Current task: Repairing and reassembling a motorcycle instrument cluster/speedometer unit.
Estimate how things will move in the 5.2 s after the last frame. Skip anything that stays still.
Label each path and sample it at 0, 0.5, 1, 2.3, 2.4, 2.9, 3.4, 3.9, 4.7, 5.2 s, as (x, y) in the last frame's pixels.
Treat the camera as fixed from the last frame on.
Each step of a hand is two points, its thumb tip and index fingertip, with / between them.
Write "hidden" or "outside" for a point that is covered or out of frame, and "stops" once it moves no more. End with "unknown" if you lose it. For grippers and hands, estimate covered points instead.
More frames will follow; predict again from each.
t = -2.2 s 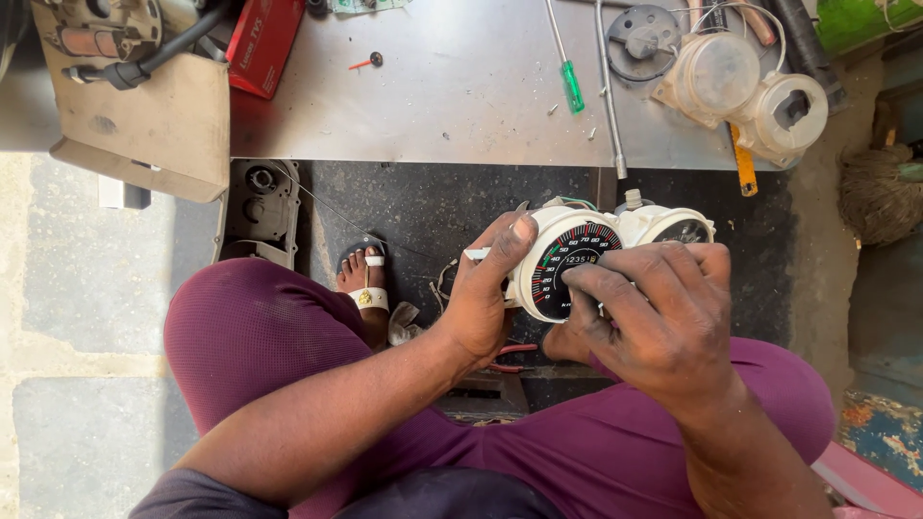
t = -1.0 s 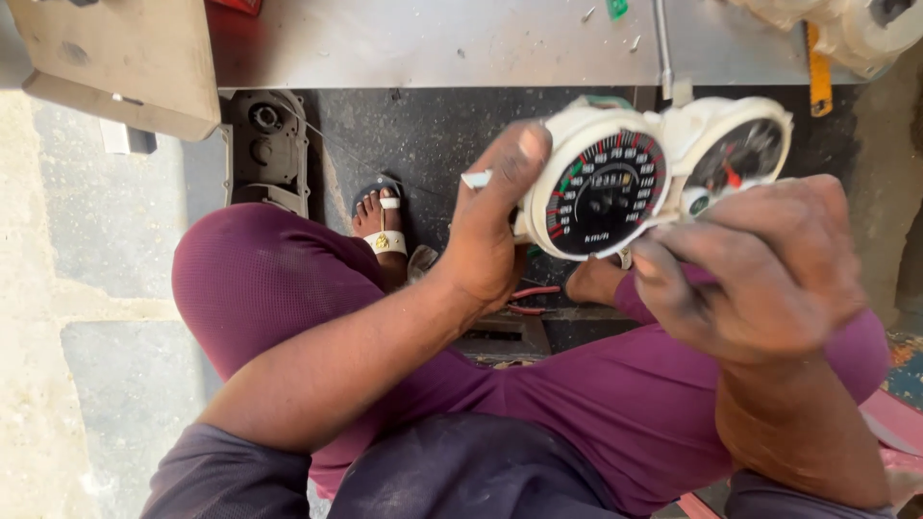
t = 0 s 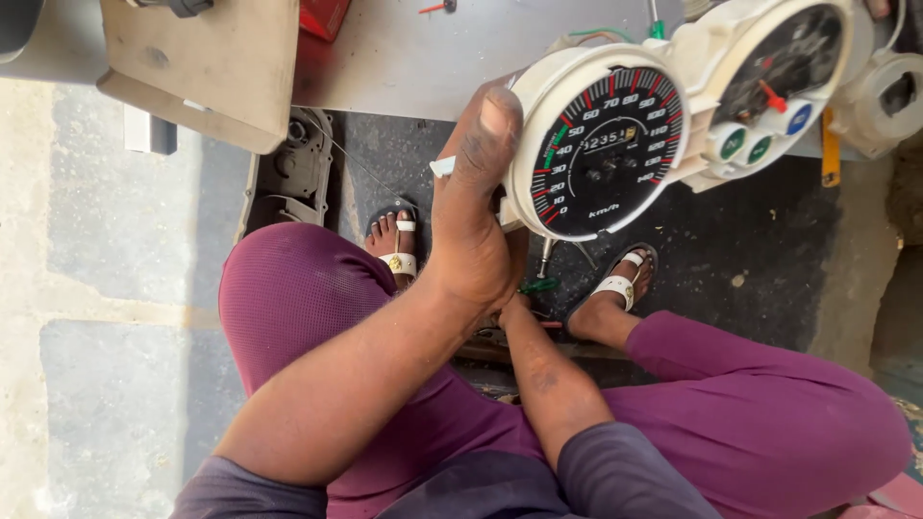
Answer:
white twin-dial instrument cluster: (678, 115) (695, 135) (695, 148) (673, 134) (678, 134) (668, 131) stops
left hand: (485, 110)/(552, 84) (465, 102)/(587, 85) (493, 91)/(596, 110) (491, 80)/(588, 97) (489, 80)/(590, 93) (484, 78)/(584, 89) (490, 80)/(590, 106) (486, 82)/(584, 105) (481, 83)/(580, 108) (496, 78)/(586, 112)
right hand: (503, 274)/(505, 282) outside outside unknown

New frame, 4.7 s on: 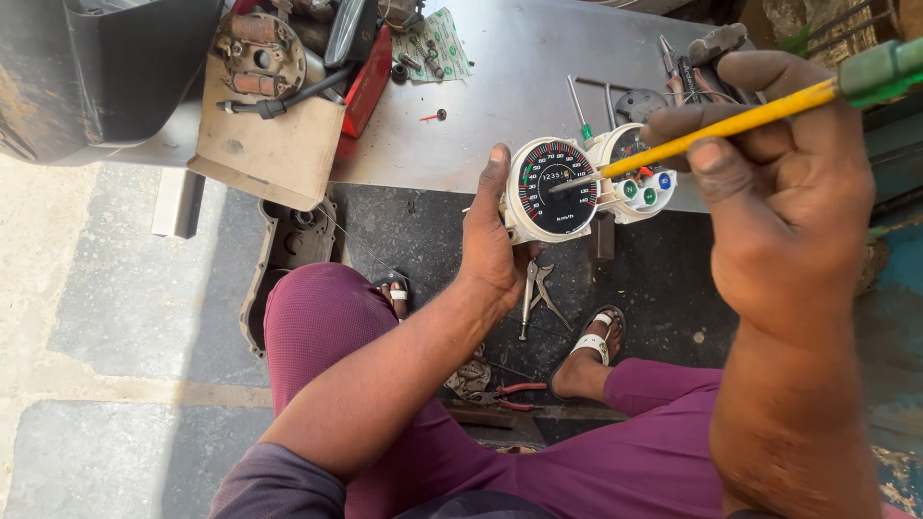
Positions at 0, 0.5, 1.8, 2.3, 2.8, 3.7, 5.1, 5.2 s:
long yellow screwdriver with green handle: (750, 120) (758, 116) (771, 126) (825, 150) (817, 154) (796, 115) (785, 97) (785, 100)
right hand: (690, 140)/(739, 73) (664, 151)/(712, 88) (656, 151)/(702, 120) (728, 149)/(778, 128) (721, 155)/(768, 123) (698, 132)/(766, 84) (696, 122)/(753, 64) (683, 117)/(760, 70)

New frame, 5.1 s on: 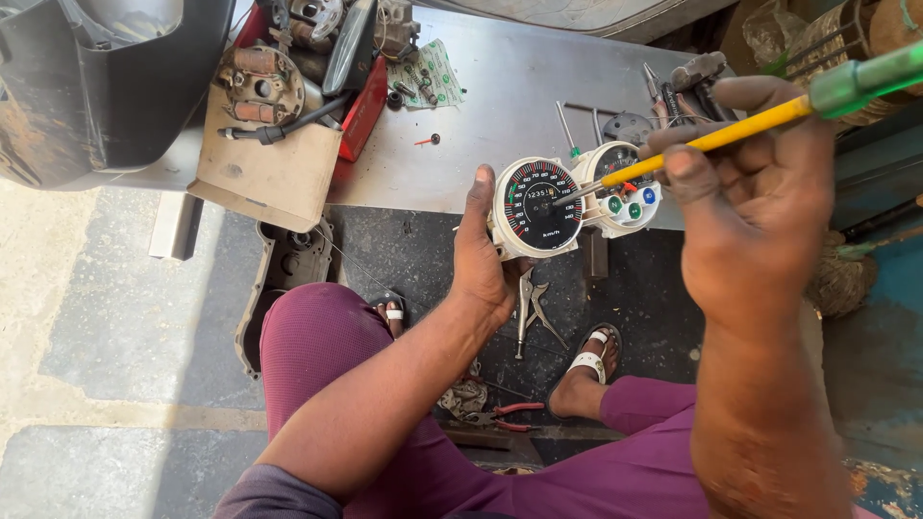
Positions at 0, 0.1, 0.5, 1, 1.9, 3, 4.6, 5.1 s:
white twin-dial instrument cluster: (577, 200) (574, 201) (575, 201) (578, 203) (581, 205) (554, 370) stops
long yellow screwdriver with green handle: (750, 127) (750, 129) (746, 137) (749, 130) (769, 193) (767, 454) (740, 465) (732, 478)
left hand: (479, 179)/(530, 188) (477, 178)/(529, 186) (478, 180)/(529, 191) (479, 181)/(529, 193) (485, 182)/(535, 194) (503, 359)/(513, 333) (524, 361)/(530, 330) (521, 365)/(530, 330)
right hand: (670, 150)/(720, 96) (659, 145)/(726, 102) (656, 149)/(720, 105) (652, 147)/(709, 87) (751, 197)/(821, 144) outside/(895, 500) outside/(807, 485) outside/(812, 510)

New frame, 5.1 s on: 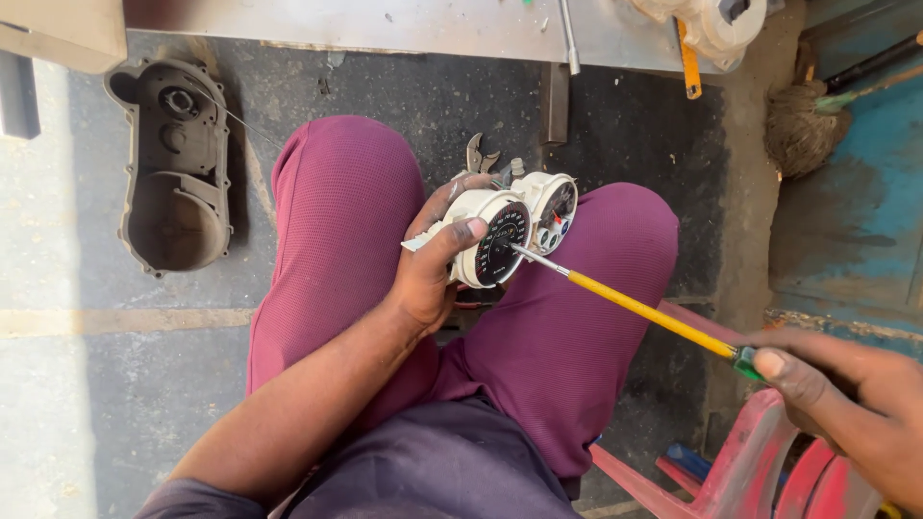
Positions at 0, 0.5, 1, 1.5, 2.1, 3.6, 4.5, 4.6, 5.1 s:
white twin-dial instrument cluster: (519, 228) (523, 233) (516, 231) (512, 230) (495, 244) (521, 245) (518, 249) (515, 251) (509, 253)
long yellow screwdriver with green handle: (685, 330) (695, 331) (683, 328) (670, 321) (660, 325) (672, 330) (688, 364) (682, 357) (663, 352)
left hand: (474, 224)/(489, 181) (481, 226)/(494, 186) (483, 231)/(494, 186) (482, 229)/(491, 185) (498, 237)/(498, 198) (464, 226)/(486, 192) (488, 240)/(501, 200) (485, 238)/(499, 202) (483, 241)/(494, 204)
right hand: (776, 370)/(755, 358) (822, 395)/(719, 382) (731, 369)/(718, 322) (738, 378)/(700, 333) (707, 364)/(692, 323) (750, 392)/(737, 342) (745, 421)/(746, 374) (758, 416)/(748, 372) (751, 434)/(708, 381)

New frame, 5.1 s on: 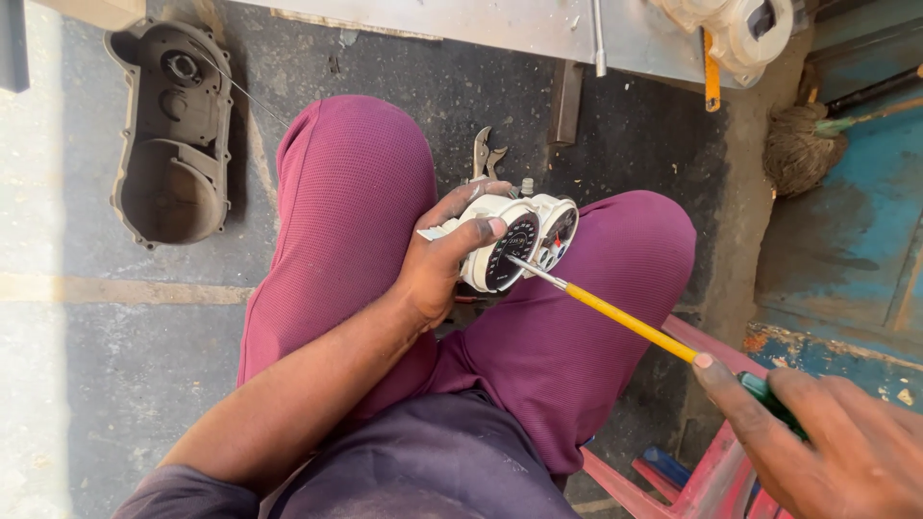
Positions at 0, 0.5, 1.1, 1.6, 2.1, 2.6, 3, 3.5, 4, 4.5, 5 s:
white twin-dial instrument cluster: (522, 239) (521, 223) (513, 196) (452, 170) (451, 160) (491, 188) stops
long yellow screwdriver with green handle: (671, 345) (598, 390) (494, 387) stops
orange gauge needle with black hub: hidden hidden outside outside outside (461, 202) (447, 207) (445, 217) (446, 237) stops
left hand: (498, 226)/(509, 189) (401, 214)/(460, 154) (426, 168)/(465, 135) (380, 178)/(407, 137) (361, 166)/(404, 123) (392, 181)/(445, 141) (392, 183)/(444, 142) (390, 184)/(437, 143) (391, 186)/(439, 145) (395, 187)/(436, 146) (402, 189)/(436, 145)
right hand: (754, 428)/(715, 375) (631, 420)/(629, 392) (581, 270)/(588, 260) outside (426, 17)/outside (456, 231)/(471, 212) (452, 232)/(464, 215) (457, 230)/(466, 213) (474, 233)/(448, 212) (468, 236)/(461, 214) (462, 230)/(459, 208)

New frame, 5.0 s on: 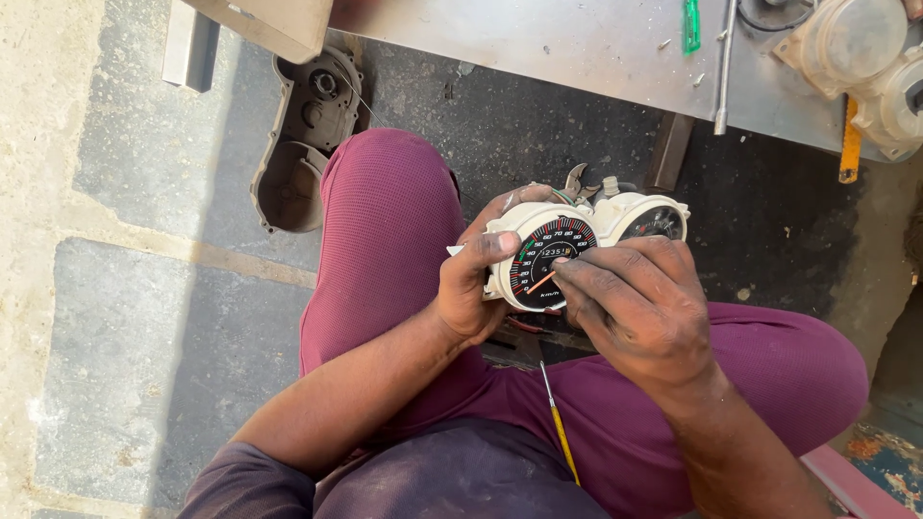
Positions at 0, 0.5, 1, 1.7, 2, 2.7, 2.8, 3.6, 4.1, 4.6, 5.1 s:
orange gauge needle with black hub: (544, 281) (541, 268) (550, 245) (530, 267) (532, 270) (536, 279) (539, 281) (550, 283) (545, 268) (552, 259) (555, 257)
left hand: (508, 237)/(545, 191) (495, 225)/(538, 185) (497, 234)/(540, 186) (486, 231)/(536, 180) (485, 230)/(535, 179) (492, 235)/(538, 182) (495, 239)/(541, 185) (517, 247)/(544, 194) (511, 241)/(540, 190) (504, 230)/(533, 185) (508, 231)/(532, 181)
right hand: (559, 283)/(561, 263) (575, 278)/(573, 264) (559, 292)/(547, 267) (616, 276)/(610, 253) (596, 287)/(583, 270) (554, 290)/(545, 265) (550, 280)/(552, 255) (559, 271)/(571, 257) (558, 278)/(567, 259) (556, 275)/(561, 248) (548, 270)/(567, 255)

